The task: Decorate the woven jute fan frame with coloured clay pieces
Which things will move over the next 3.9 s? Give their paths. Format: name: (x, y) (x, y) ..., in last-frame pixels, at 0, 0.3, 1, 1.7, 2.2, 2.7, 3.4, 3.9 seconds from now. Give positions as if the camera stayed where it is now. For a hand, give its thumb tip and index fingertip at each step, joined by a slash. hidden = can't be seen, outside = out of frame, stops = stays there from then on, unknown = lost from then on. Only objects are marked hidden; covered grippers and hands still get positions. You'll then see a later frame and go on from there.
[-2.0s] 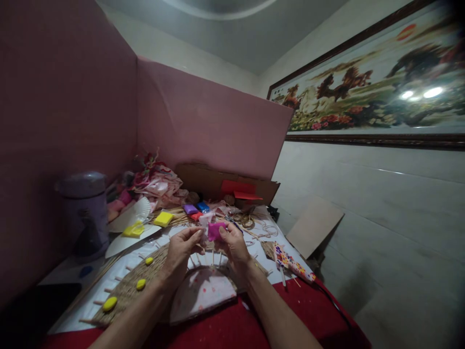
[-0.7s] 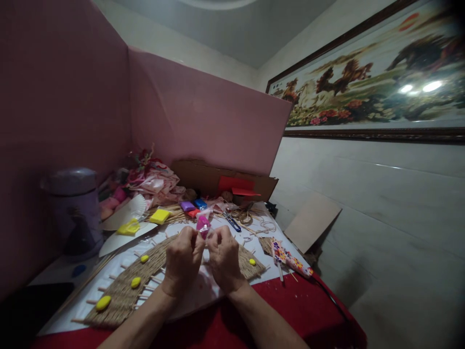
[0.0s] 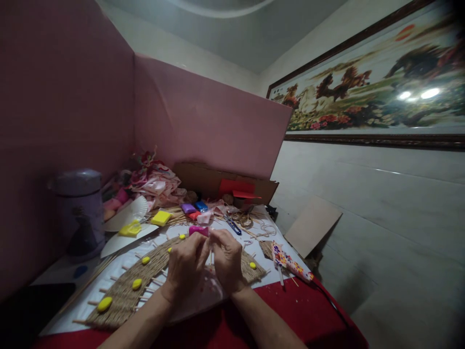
clear bag of magenta clay: (198, 232) (201, 235) (198, 237) (198, 240) (199, 241) (198, 243) (197, 244) (201, 235)
left hand: (207, 243)/(207, 249) (205, 231)/(201, 224) (201, 228)/(199, 229) (202, 227)/(199, 229) (202, 227)/(200, 232) (201, 227)/(198, 229) (198, 224)/(198, 229) (204, 229)/(202, 229)
right hand: (213, 238)/(204, 232) (215, 236)/(208, 229) (212, 242)/(204, 230) (213, 244)/(202, 237) (212, 245)/(198, 236) (211, 249)/(207, 249) (205, 249)/(200, 244) (214, 233)/(214, 238)

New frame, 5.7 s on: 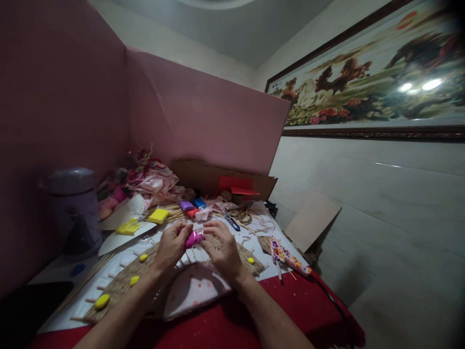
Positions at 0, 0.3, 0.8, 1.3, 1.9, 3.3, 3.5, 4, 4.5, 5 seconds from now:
clear bag of magenta clay: (194, 238) (194, 241) (197, 247) (195, 236) (192, 239) (194, 239) (194, 239) (183, 229) (190, 232) (188, 233)
small lump of magenta clay: hidden hidden hidden hidden hidden hidden hidden (237, 222) (217, 236) (227, 228)
right hand: (201, 241)/(201, 236) (200, 248)/(196, 240) (202, 252)/(199, 250) (211, 233)/(210, 234) (204, 240)/(198, 239) (206, 246)/(201, 245) (202, 249)/(202, 252) (244, 213)/(234, 219) (203, 238)/(206, 236) (218, 226)/(218, 217)

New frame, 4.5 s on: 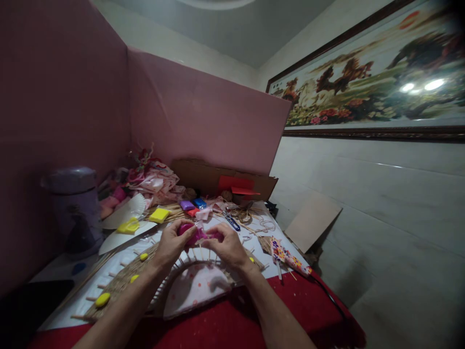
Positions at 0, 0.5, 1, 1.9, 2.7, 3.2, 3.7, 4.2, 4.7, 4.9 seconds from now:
clear bag of magenta clay: (190, 232) (189, 232) (192, 233) (190, 232) (188, 233) (189, 234) (188, 234) (185, 231) (194, 237) (197, 242)
small lump of magenta clay: (217, 236) (227, 228) (221, 237) (218, 244) (224, 237) (222, 240) (220, 243) (223, 232) (219, 236) (222, 235)
left hand: (200, 226)/(194, 226) (196, 225)/(192, 227) (201, 228)/(197, 227) (197, 225)/(193, 225) (196, 224)/(192, 226) (197, 226)/(192, 228) (197, 226)/(192, 227) (194, 224)/(189, 224) (204, 234)/(201, 225) (206, 237)/(205, 230)
right hand: (204, 237)/(206, 235) (218, 225)/(218, 217) (205, 236)/(205, 237) (198, 242)/(198, 229) (206, 236)/(202, 227) (204, 237)/(202, 231) (200, 241)/(197, 229) (211, 230)/(212, 229) (204, 233)/(206, 235) (208, 229)/(211, 238)

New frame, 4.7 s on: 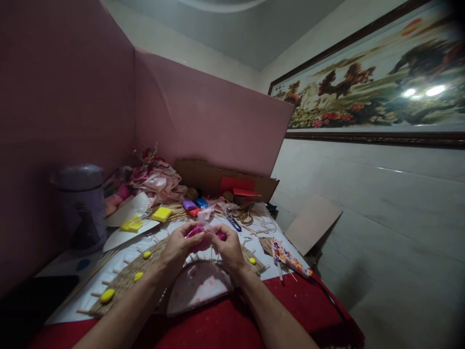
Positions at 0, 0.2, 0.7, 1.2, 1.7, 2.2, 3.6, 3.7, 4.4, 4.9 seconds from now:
clear bag of magenta clay: (198, 236) (201, 241) (202, 248) stops
left hand: (207, 233)/(204, 224) (209, 236)/(208, 229) (209, 233)/(207, 234) (211, 233)/(209, 235) (210, 234)/(208, 235) (209, 234)/(207, 230) (209, 236)/(206, 239) (209, 238)/(208, 240) (208, 234)/(203, 238) (204, 230)/(200, 234)
right hand: (207, 232)/(209, 234) (211, 228)/(214, 237) (211, 228)/(215, 240) (209, 230)/(212, 237) (209, 231)/(211, 238) (209, 235)/(210, 235) (210, 239)/(211, 244) (210, 239)/(211, 244) (211, 236)/(213, 243) (211, 235)/(213, 241)

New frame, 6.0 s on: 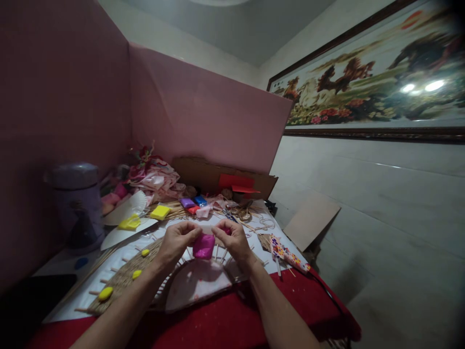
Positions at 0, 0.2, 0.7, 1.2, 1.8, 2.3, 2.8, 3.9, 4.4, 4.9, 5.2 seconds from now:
clear bag of magenta clay: (204, 245) (203, 246) (197, 239) (195, 237) (194, 238) (188, 219) (173, 204) stops
small lump of magenta clay: (227, 231) (227, 230) (228, 222) (219, 225) (234, 228) (232, 223) (230, 218) (206, 232) (203, 229) (204, 232) (205, 234)
left hand: (205, 230)/(202, 233) (203, 230)/(200, 233) (198, 225)/(193, 227) (198, 224)/(192, 227) (197, 224)/(192, 227) (184, 213)/(180, 211) (176, 190)/(172, 191) (205, 226)/(205, 221) (203, 226)/(206, 221) (205, 228)/(205, 227) (206, 229)/(204, 228)
right hand: (211, 230)/(215, 236) (212, 229)/(217, 235) (220, 219)/(223, 215) (224, 217)/(219, 215) (233, 212)/(231, 226) (241, 209)/(236, 225) (224, 216)/(225, 213) (206, 237)/(207, 231) (205, 236)/(207, 229) (204, 238)/(205, 232) (207, 237)/(205, 236)

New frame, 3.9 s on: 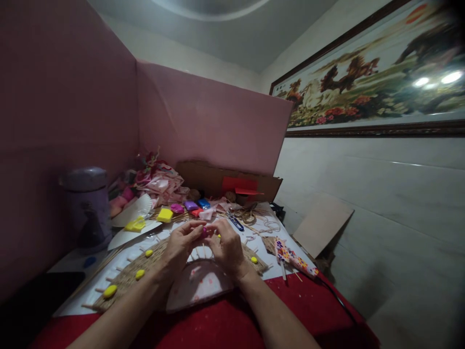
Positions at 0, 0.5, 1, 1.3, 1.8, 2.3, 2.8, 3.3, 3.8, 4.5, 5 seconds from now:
left hand: (205, 226)/(205, 221) (202, 225)/(206, 221) (205, 228)/(205, 227) (206, 228)/(204, 228) (205, 228)/(203, 229) (206, 230)/(206, 231) (206, 230)/(206, 235) (205, 230)/(204, 231) (208, 232)/(207, 235) (205, 236)/(198, 234) (205, 235)/(202, 234)
right hand: (207, 237)/(207, 231) (206, 236)/(207, 229) (205, 238)/(205, 232) (207, 236)/(205, 236) (206, 236)/(205, 230) (207, 236)/(205, 235) (207, 238)/(204, 236) (206, 238)/(205, 232) (208, 237)/(204, 237) (203, 241)/(202, 240) (202, 241)/(204, 241)

